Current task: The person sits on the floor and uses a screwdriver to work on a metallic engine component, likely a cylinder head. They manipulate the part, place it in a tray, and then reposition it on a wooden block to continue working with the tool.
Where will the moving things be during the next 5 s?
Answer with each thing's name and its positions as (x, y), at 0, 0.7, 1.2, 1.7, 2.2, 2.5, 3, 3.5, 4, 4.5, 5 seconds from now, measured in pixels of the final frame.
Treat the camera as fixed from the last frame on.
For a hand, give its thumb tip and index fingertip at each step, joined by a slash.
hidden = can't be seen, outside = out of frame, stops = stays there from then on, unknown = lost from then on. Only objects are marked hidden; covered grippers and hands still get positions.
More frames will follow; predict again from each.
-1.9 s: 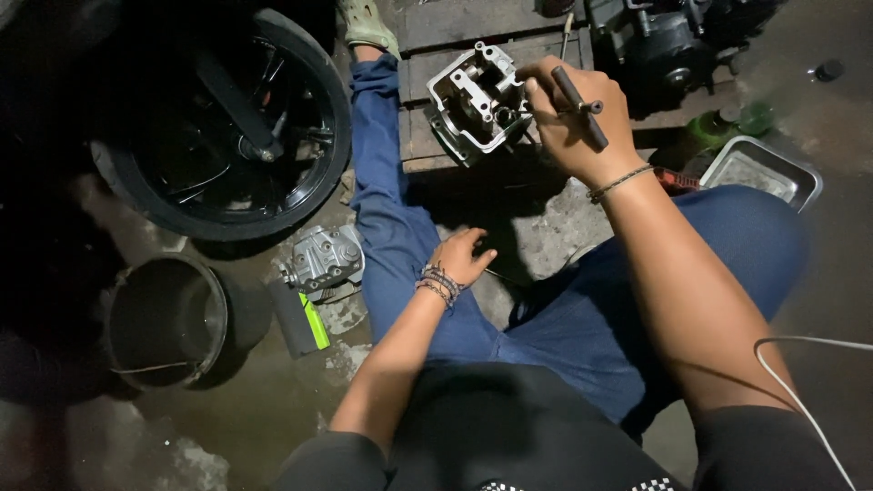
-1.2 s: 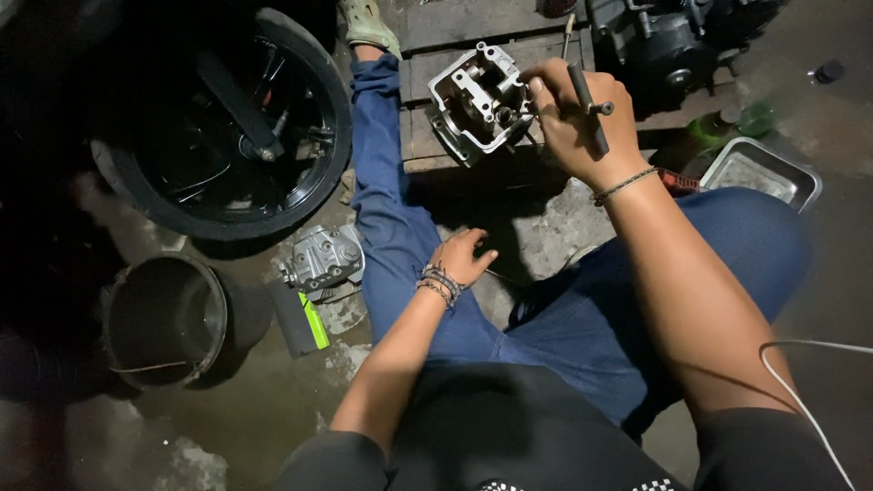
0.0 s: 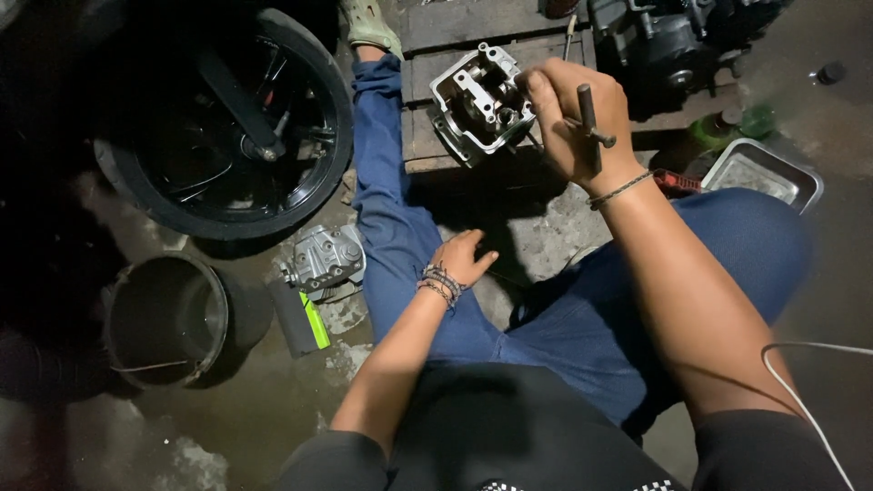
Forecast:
small open cylinder head: (482, 104) (490, 98) (486, 97) (475, 98) (510, 82) (671, 110) (778, 212) (859, 276) outside outside outside
T-handle screwdriver: (592, 132) (576, 157) (564, 177) (528, 196) (637, 190) outside (842, 272) outside outside outside outside
left hand: (491, 255)/(480, 236) (494, 179)/(470, 131) (484, 169)/(477, 83) (481, 145)/(451, 62) (541, 124)/(505, 44) (677, 123)/(700, 42) (813, 157)/(776, 181) outside/(853, 234) (738, 197)/(743, 220) (709, 208)/(716, 233) (712, 204)/(701, 229)
right hand: (531, 76)/(525, 85) (546, 86)/(531, 75) (525, 107)/(524, 78) (501, 150)/(499, 119) (641, 138)/(625, 110) outside (784, 226)/(861, 213) outside outside outside outside

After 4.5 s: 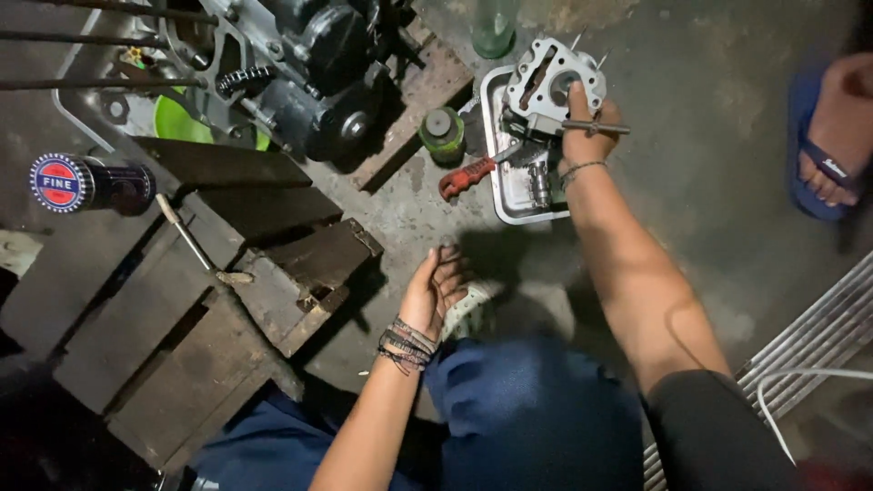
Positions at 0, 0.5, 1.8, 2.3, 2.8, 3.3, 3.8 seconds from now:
small open cylinder head: (552, 93) (540, 117) (471, 198) stops
T-handle screwdriver: (592, 127) (578, 143) (378, 164) (87, 279) (92, 458) (151, 474) outside
left hand: (431, 252)/(458, 251) (431, 243)/(451, 244) (197, 364)/(244, 308) outside outside outside/(158, 487) outside
right hand: (576, 86)/(581, 100) (559, 98)/(583, 116) (332, 123)/(342, 103) outside outside (128, 471)/(145, 446) (235, 459)/(218, 423)

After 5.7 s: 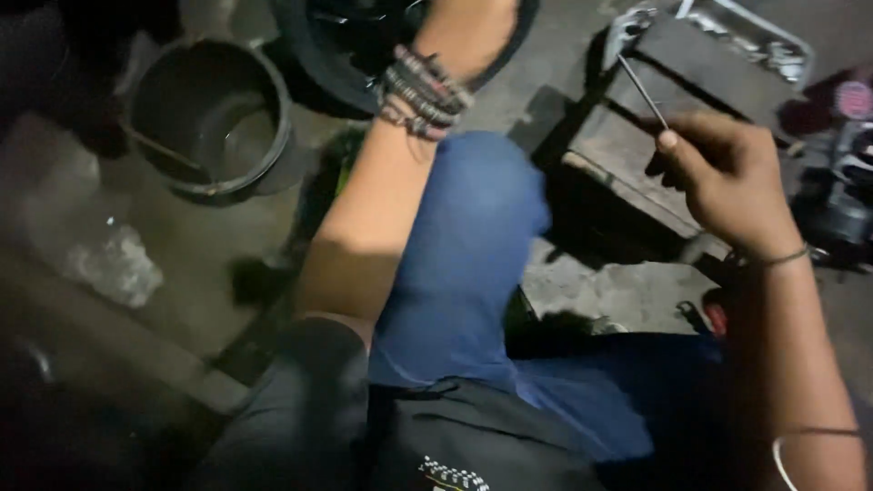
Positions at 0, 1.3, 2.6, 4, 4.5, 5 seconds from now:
T-handle screwdriver: (657, 116) (461, 164) (471, 146) outside outside outside
large silver finned cylinder head with cover: hidden (405, 174) (408, 160) (844, 77) (753, 99) (764, 100)
right hand: (668, 142)/(655, 133) (447, 176)/(455, 183) (442, 142)/(463, 151) outside (847, 108)/(817, 135) (872, 105)/(819, 126)

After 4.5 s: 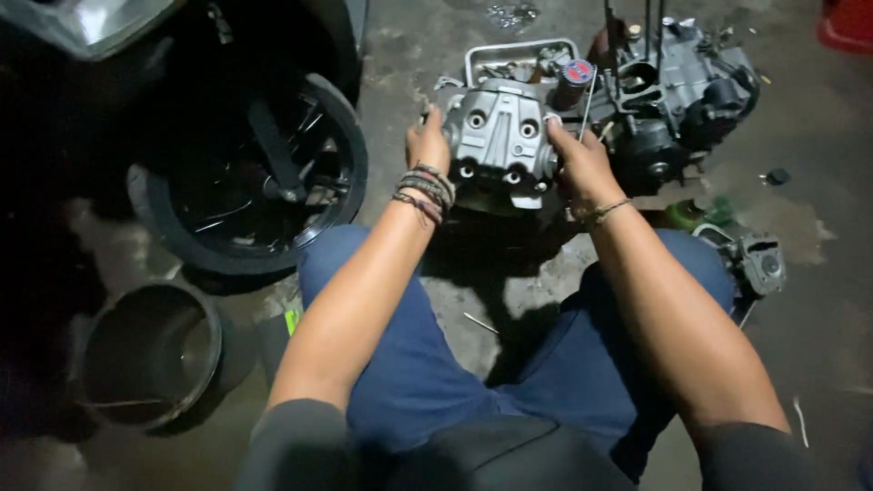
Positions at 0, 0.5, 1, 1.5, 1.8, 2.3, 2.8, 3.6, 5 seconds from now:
T-handle screwdriver: (585, 120) (583, 121) (568, 110) (631, 128) (613, 165) (598, 172) (556, 188) (547, 188) (541, 196)
large silver finned cylinder head with cover: (498, 142) (501, 141) (503, 139) (506, 135) (505, 138) (498, 149) (488, 154) (488, 157) (482, 159)
left hand: (436, 105)/(425, 128) (453, 109)/(434, 132) (461, 133)/(429, 137) (478, 162)/(457, 98) (500, 170)/(452, 106) (513, 169)/(433, 128) (459, 145)/(431, 109) (461, 150)/(433, 112) (455, 154)/(426, 114)
right hand: (548, 121)/(558, 138) (558, 114)/(550, 135) (566, 117)/(557, 139) (629, 151)/(623, 138) (620, 185)/(620, 163) (615, 203)/(588, 150) (554, 211)/(551, 162) (538, 208)/(549, 157) (527, 219)/(541, 167)

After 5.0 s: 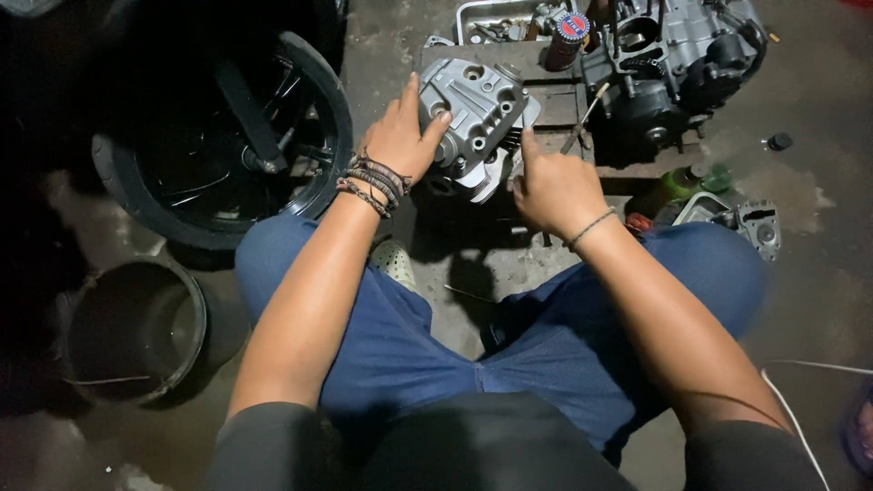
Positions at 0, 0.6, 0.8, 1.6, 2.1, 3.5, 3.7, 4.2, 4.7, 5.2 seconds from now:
T-handle screwdriver: (535, 155) (536, 147) (528, 158) (527, 164) (527, 171) (536, 161) (530, 173) (535, 165) (542, 150) (545, 147)
left hand: (443, 115)/(410, 75) (440, 116)/(408, 76) (438, 117)/(405, 76) (440, 116)/(406, 82) (441, 125)/(409, 91) (445, 127)/(415, 90) (447, 127)/(416, 91) (467, 156)/(414, 86) (483, 173)/(422, 74) (477, 167)/(444, 69)
right hand: (521, 181)/(534, 125) (523, 169)/(536, 117) (517, 183)/(528, 128) (510, 190)/(525, 139) (507, 196)/(523, 147) (517, 182)/(533, 135) (510, 198)/(528, 149) (518, 185)/(531, 140) (523, 175)/(538, 131) (529, 169)/(540, 124)

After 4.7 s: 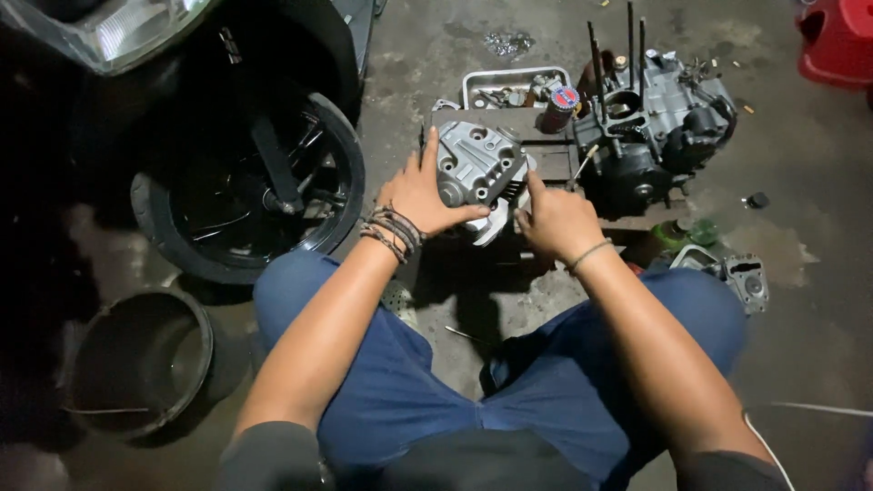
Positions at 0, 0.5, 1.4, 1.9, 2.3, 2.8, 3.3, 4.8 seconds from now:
T-handle screwdriver: (537, 195) (540, 192) (539, 226) (535, 221) (536, 235) (537, 229) (533, 224) (533, 214)
left hand: (485, 215)/(429, 130) (480, 210)/(450, 127) (437, 211)/(457, 121) (454, 202)/(447, 121) (464, 206)/(456, 138) stops
right hand: (521, 217)/(533, 179) (527, 212)/(535, 172) (529, 238)/(528, 190) (531, 235)/(527, 190) (528, 245)/(525, 210) (529, 240)/(526, 203) (528, 237)/(525, 200) (525, 231)/(522, 189)

